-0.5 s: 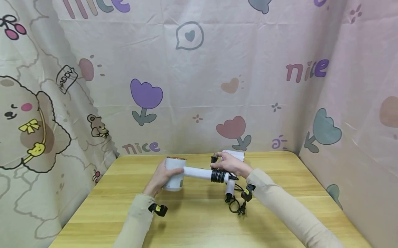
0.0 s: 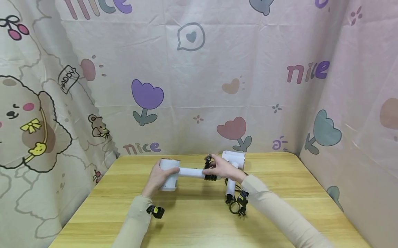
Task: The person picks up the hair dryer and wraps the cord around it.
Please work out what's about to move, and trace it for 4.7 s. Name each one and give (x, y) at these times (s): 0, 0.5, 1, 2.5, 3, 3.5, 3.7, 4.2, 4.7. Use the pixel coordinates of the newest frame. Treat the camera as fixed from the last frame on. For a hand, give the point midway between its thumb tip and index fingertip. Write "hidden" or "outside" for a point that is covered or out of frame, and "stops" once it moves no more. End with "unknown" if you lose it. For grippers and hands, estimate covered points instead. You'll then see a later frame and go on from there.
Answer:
white hair dryer with black cord: (185, 172) (175, 180) (167, 181) (164, 181) stops
white hair dryer with black cord: (232, 181) (232, 181) (232, 181) (232, 181) (232, 181) (232, 181) (232, 181) (232, 181) (234, 173)
left hand: (168, 166) (158, 170) (151, 170) (147, 171) (147, 171) (146, 170) (146, 170) (146, 166) (160, 167)
right hand: (200, 166) (188, 180) (179, 181) (174, 181) (174, 182) (176, 183) (179, 181) (197, 171) (224, 157)

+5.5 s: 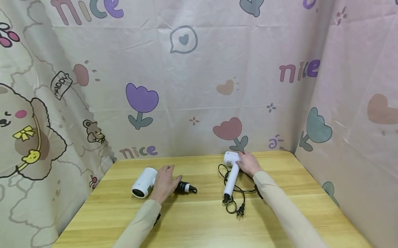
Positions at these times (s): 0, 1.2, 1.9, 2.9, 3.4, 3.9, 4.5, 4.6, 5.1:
white hair dryer with black cord: (234, 174) (241, 179) (243, 160) (244, 157) (243, 164) (242, 158) (242, 153) (242, 154) (245, 150)
left hand: (173, 172) (194, 179) (204, 161) (214, 168) (223, 164) (213, 152) (211, 158) stops
right hand: (235, 158) (246, 174) (253, 160) (257, 151) (253, 160) (252, 157) (253, 150) (253, 150) (257, 144)

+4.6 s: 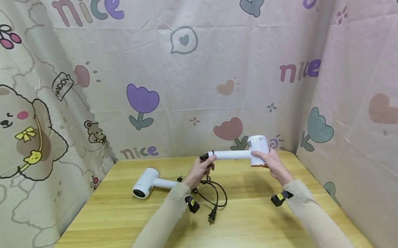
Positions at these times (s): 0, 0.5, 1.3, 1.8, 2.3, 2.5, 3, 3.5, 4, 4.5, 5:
white hair dryer with black cord: (243, 154) (246, 150) (248, 154) (252, 162) (255, 161) (256, 155) (258, 149) (255, 157) (258, 159) (259, 162) (259, 167)
left hand: (212, 159) (214, 159) (210, 165) (212, 160) (213, 158) (215, 158) (219, 169) (218, 164) (215, 160) (212, 158) (214, 156)
right hand: (253, 150) (258, 145) (260, 141) (262, 150) (265, 155) (266, 153) (272, 145) (269, 146) (271, 148) (269, 150) (268, 154)

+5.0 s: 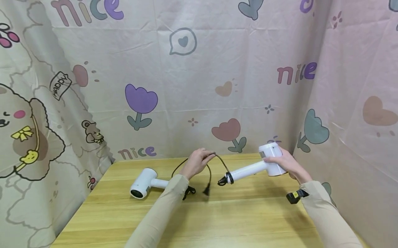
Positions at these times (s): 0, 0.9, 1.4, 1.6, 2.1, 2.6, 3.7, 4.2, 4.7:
white hair dryer with black cord: (256, 167) (260, 156) (259, 154) (257, 156) (255, 164) (257, 168) (259, 158) stops
left hand: (212, 156) (223, 168) (221, 170) (218, 167) (213, 158) (212, 155) (214, 166) (221, 173) (220, 171)
right hand: (265, 155) (270, 153) (273, 145) (272, 145) (267, 151) (266, 156) (268, 155) (270, 155) (274, 148)

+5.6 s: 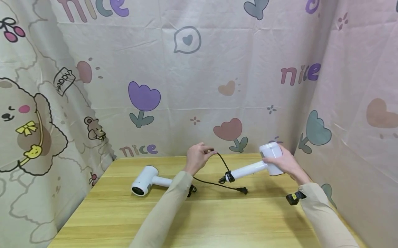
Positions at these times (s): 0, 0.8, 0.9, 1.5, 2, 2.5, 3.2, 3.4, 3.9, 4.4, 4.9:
white hair dryer with black cord: (257, 167) (260, 170) (261, 168) (261, 158) (261, 159) (259, 159) (257, 162) (258, 164) (262, 171) (263, 164) (260, 155)
left hand: (211, 153) (212, 160) (212, 161) (219, 172) (225, 176) (223, 168) (218, 157) (219, 155) (216, 156) (216, 163) (220, 169)
right hand: (266, 154) (269, 160) (270, 160) (270, 157) (273, 156) (275, 151) (270, 148) (269, 150) (271, 157) (273, 157) (270, 154)

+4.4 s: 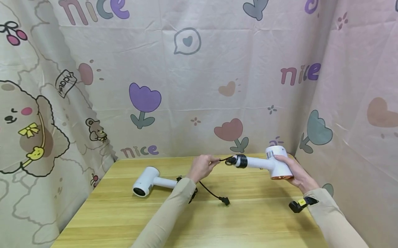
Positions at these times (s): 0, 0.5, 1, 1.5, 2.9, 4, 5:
white hair dryer with black cord: (264, 164) (261, 155) (260, 154) (253, 160) (259, 163) (260, 156) (255, 163)
left hand: (217, 163) (220, 169) (224, 168) (220, 161) (210, 158) (225, 171) (219, 160)
right hand: (274, 157) (271, 154) (275, 148) (266, 148) (267, 157) (274, 152) (266, 151)

